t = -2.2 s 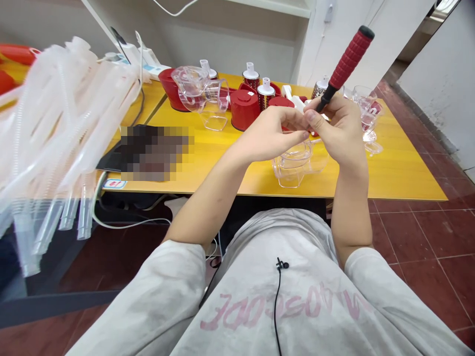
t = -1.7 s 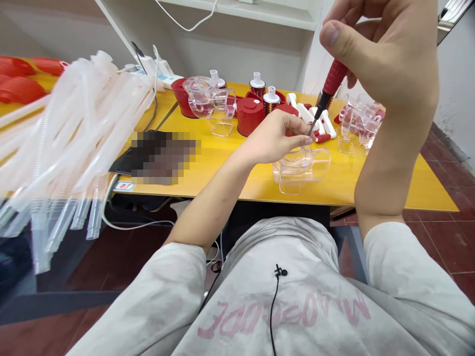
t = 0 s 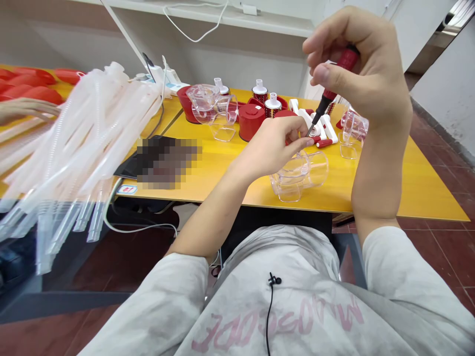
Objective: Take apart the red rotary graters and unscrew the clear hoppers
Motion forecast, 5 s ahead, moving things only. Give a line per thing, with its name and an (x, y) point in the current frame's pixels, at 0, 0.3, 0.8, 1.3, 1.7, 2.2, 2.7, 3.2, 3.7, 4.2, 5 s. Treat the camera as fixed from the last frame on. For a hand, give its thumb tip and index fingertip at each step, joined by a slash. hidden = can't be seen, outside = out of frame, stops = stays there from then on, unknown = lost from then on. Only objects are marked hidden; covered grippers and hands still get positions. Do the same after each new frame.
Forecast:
red-handled screwdriver: (329, 95) (333, 96) (327, 99) (369, 73) (361, 85) (342, 91) (318, 92) (314, 91) (312, 89) (309, 94) (305, 103)
clear plastic grater hopper: (298, 174) (299, 173) (295, 170) (293, 169) (289, 165) (287, 173) (281, 170) stops
left hand: (311, 141)/(299, 146) (314, 140)/(301, 146) (296, 112)/(300, 124) (283, 191)/(300, 137) (286, 192)/(302, 147) (296, 191)/(296, 151) (297, 187)/(288, 149) stops
right hand: (311, 72)/(308, 52) (315, 67)/(330, 17) (322, 94)/(330, 45) (378, 45)/outside (377, 50)/outside (349, 64)/(351, 4) (311, 70)/(305, 41) (301, 63)/(297, 42) (299, 51)/(293, 34) (291, 72)/(288, 45) (298, 108)/(294, 61)

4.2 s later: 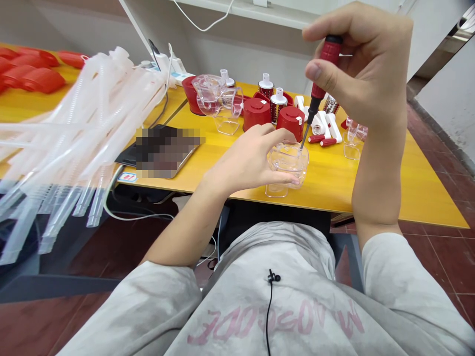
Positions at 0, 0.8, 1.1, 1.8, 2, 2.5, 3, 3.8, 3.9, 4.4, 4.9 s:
red-handled screwdriver: (318, 91) (313, 99) (313, 96) (314, 97) (312, 97) (312, 95) (309, 96) (314, 96) (310, 95) (310, 95) (319, 95)
right hand: (301, 66)/(300, 37) (306, 104)/(305, 55) (320, 87)/(307, 46) (315, 92)/(322, 42) (325, 84)/(319, 36) (317, 91)/(310, 45) (309, 94)/(309, 51) (323, 83)/(314, 35) (314, 85)/(309, 46) (300, 103)/(295, 61) (299, 103)/(296, 64)

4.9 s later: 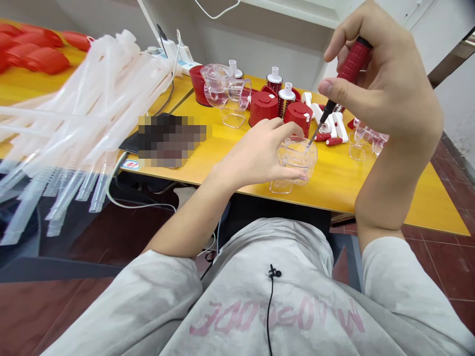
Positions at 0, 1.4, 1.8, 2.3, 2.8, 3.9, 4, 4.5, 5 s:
red-handled screwdriver: (337, 91) (328, 88) (328, 89) (331, 91) (330, 90) (334, 89) (334, 89) (334, 89) (327, 90)
right hand: (315, 98)/(318, 56) (319, 102)/(323, 28) (335, 96)/outside (340, 100)/(333, 12) (330, 90)/(331, 17) (354, 87)/outside (349, 92)/outside (357, 87)/outside (334, 102)/(345, 3)

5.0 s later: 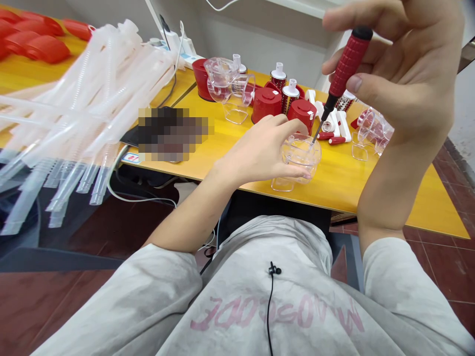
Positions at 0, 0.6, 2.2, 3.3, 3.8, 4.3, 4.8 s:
red-handled screwdriver: (338, 85) (335, 84) (340, 85) hidden hidden (348, 107) (350, 114)
right hand: (344, 98)/outside (341, 90)/(349, 12) (350, 90)/outside unknown

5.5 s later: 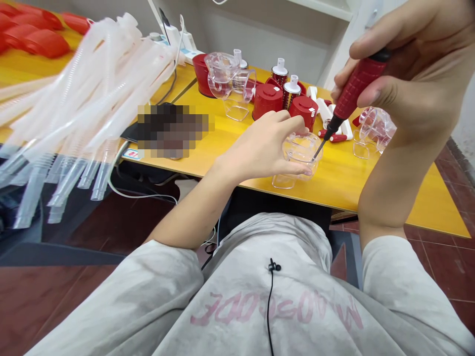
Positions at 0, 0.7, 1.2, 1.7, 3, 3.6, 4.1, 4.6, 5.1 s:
red-handled screwdriver: (345, 106) (351, 107) (349, 106) hidden (354, 99) (349, 98) (351, 100) (350, 97) (354, 99)
right hand: (349, 105)/(356, 47) (372, 98)/(388, 4) (366, 102)/(378, 17) unknown

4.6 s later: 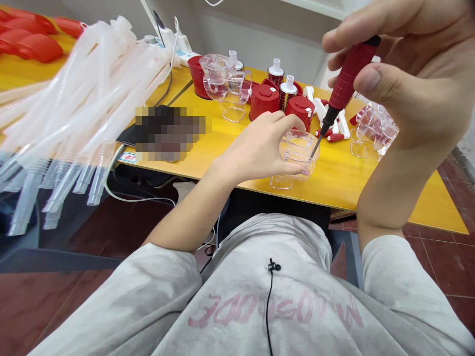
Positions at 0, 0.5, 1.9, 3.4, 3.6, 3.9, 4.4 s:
red-handled screwdriver: (341, 97) (343, 99) (346, 98) (350, 100) stops
clear plastic grater hopper: (295, 157) (295, 157) (295, 158) (294, 171) stops
left hand: (302, 170)/(302, 137) (302, 169)/(303, 137) (301, 169)/(303, 136) (333, 149)/(312, 153) (329, 151)/(310, 154) (321, 156)/(318, 158) (315, 155)/(318, 158)
right hand: (346, 79)/(341, 29) (355, 92)/(343, 36) (378, 91)/outside (343, 88)/(352, 5) (352, 114)/outside (367, 107)/outside (363, 108)/outside

